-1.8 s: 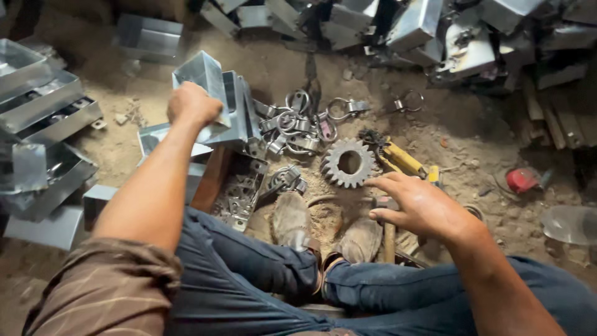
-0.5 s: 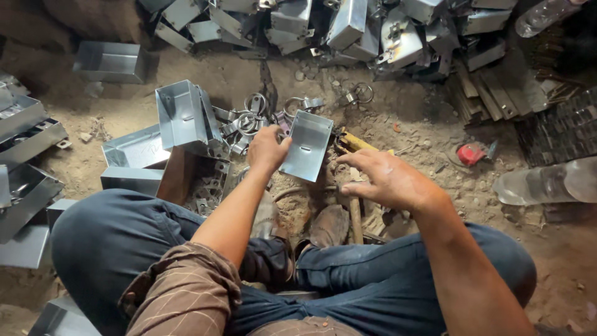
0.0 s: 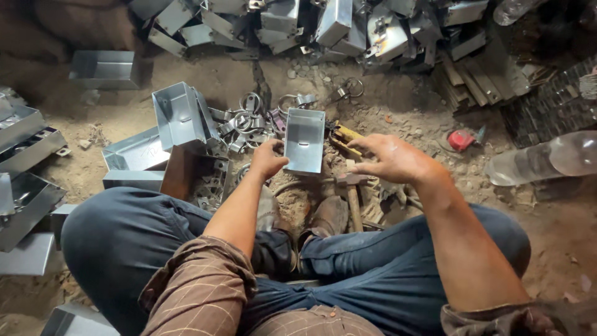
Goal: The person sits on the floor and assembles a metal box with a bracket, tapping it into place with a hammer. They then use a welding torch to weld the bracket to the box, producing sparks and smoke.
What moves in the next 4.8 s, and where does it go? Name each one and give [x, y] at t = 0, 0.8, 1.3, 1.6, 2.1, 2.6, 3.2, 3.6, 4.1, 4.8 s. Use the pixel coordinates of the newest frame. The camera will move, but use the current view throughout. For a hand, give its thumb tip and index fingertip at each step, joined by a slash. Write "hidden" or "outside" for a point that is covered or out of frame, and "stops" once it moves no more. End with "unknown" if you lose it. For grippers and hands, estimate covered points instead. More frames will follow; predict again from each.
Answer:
left hand: [285, 160]/[282, 145] [290, 162]/[287, 149] [294, 148]/[280, 140] [287, 102]/[279, 83] [247, 121]/[245, 106] [247, 125]/[243, 111] [247, 127]/[243, 113] [246, 128]/[244, 113] [251, 130]/[252, 111] [251, 132]/[249, 112]
right hand: [354, 170]/[351, 144] [363, 157]/[363, 137] [366, 158]/[364, 138] [389, 131]/[390, 114] [376, 136]/[381, 119] [351, 158]/[355, 141] [335, 175]/[341, 153] [336, 175]/[340, 155] [339, 178]/[339, 155] [335, 174]/[336, 153]

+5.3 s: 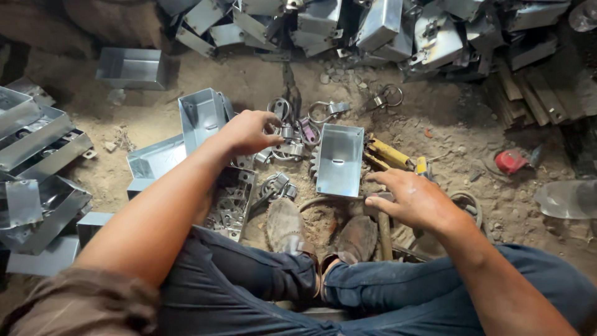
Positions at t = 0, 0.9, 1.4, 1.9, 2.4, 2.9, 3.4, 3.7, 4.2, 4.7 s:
open rectangular metal box: [340, 161] [340, 161] [340, 161] [340, 161] [340, 161] [337, 166] [332, 168] [338, 170] stops
metal bracket with ring: hidden hidden [298, 104] [325, 161] [310, 153] [308, 147] [308, 142] [323, 150] [329, 152] [329, 153]
left hand: [279, 143]/[278, 127] [281, 136]/[275, 135] [301, 103]/[291, 107] [324, 152]/[317, 151] [310, 147]/[305, 146] [310, 144]/[306, 147] [307, 138]/[303, 138] [325, 140]/[321, 145] [333, 140]/[329, 144] [331, 138]/[329, 142]
right hand: [368, 203]/[369, 177] [375, 205]/[375, 175] [371, 181]/[374, 155] [359, 183]/[367, 155] [354, 199]/[375, 185] [359, 196]/[364, 174] [361, 187]/[368, 156] [372, 180]/[374, 154] [395, 180]/[398, 159] [395, 181]/[397, 160]

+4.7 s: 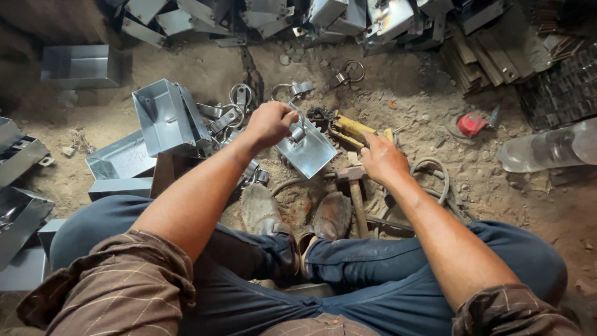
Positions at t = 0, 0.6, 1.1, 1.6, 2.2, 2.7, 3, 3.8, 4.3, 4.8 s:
wooden-handled hammer: [354, 189] [354, 189] [356, 186] [356, 181] [391, 107] [318, 137] [314, 154] [302, 152] [341, 142] [302, 146]
right hand: [363, 152]/[364, 131] [364, 170]/[369, 165] [359, 203]/[362, 202] [356, 196]/[371, 198] [406, 137]/[397, 145] [355, 158]/[351, 178] [360, 174]/[352, 174] [351, 172]/[348, 175] [388, 160]/[370, 166] [337, 167]/[345, 174]

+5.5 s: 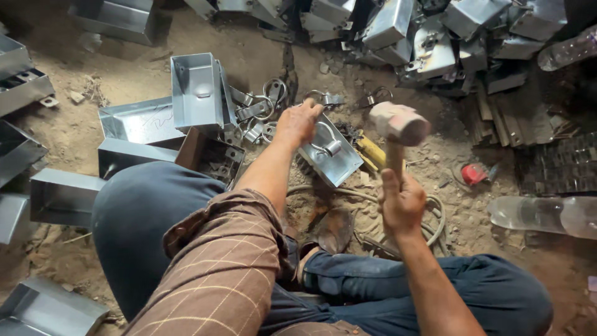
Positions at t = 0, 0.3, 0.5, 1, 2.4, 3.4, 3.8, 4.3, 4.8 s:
wooden-handled hammer: [396, 145] [484, 185] [353, 157] [383, 142] [439, 162] [360, 155] [385, 143] [365, 142] [368, 144]
right hand: [388, 172]/[383, 185] [435, 203]/[417, 188] [356, 180]/[362, 187] [380, 172]/[376, 186] [402, 177]/[394, 173] [356, 179]/[362, 182] [372, 172]/[378, 178] [359, 173]/[365, 182] [361, 173]/[362, 190]

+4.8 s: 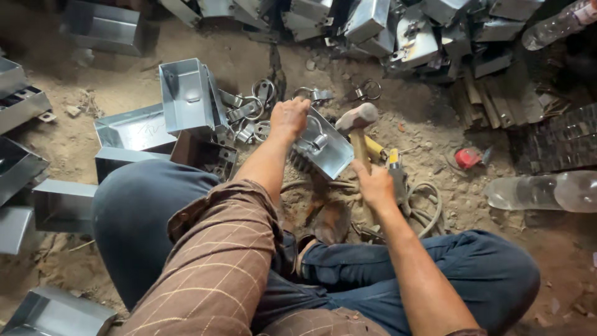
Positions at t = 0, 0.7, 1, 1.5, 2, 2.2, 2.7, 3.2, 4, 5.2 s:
open rectangular metal box: [324, 146] [314, 136] [318, 140] [315, 135] [314, 134] [317, 135] [309, 130] [302, 134] [303, 134] [305, 140]
metal bracket with ring: [315, 136] [316, 143] [318, 147] [312, 150] [313, 147] [317, 145] [330, 138] [322, 141] [322, 140] [324, 147]
wooden-handled hammer: [357, 133] [407, 153] [412, 162] [331, 161] [333, 152] [344, 150] [429, 154] [379, 161] [376, 164] [353, 203]
yellow welding electrode holder: [396, 174] [396, 174] [396, 174] [396, 174] [396, 174] [396, 174] [396, 174] [396, 174] [396, 174] [413, 165]
left hand: [302, 111]/[306, 107] [327, 172]/[326, 169] [328, 177]/[321, 173] [324, 174]/[320, 173] [326, 176]/[322, 172] [328, 174]/[322, 170] [301, 103]/[309, 113] [288, 93]/[277, 116] [283, 97]/[274, 118] [289, 101]/[280, 127]
right hand: [352, 163]/[356, 179] [377, 159]/[376, 173] [377, 161]/[375, 169] [330, 177]/[341, 181] [336, 173]/[347, 175] [344, 173]/[348, 187] [387, 157]/[384, 171] [355, 174]/[359, 183] [357, 178]/[358, 196] [393, 185]/[408, 169]

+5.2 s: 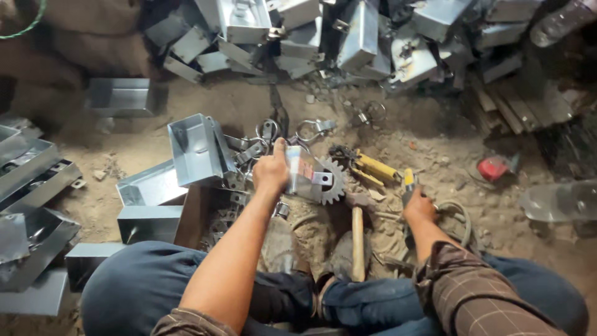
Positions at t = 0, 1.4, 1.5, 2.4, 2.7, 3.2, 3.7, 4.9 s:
metal bracket with ring: [322, 178] [320, 166] [319, 166] [317, 165] [318, 165] [317, 166] [318, 164] [319, 161]
yellow welding electrode holder: [410, 192] [387, 173] [384, 184] [332, 189] [332, 189] [332, 190] [337, 188] [332, 192]
left hand: [280, 139]/[277, 163] [270, 140]/[276, 154] stops
right hand: [406, 204]/[421, 186] [402, 175]/[389, 176] [403, 175]/[386, 174] [322, 206]/[340, 188] [321, 207]/[339, 189] [319, 208]/[336, 190] [323, 206]/[342, 188] [321, 209]/[337, 192]

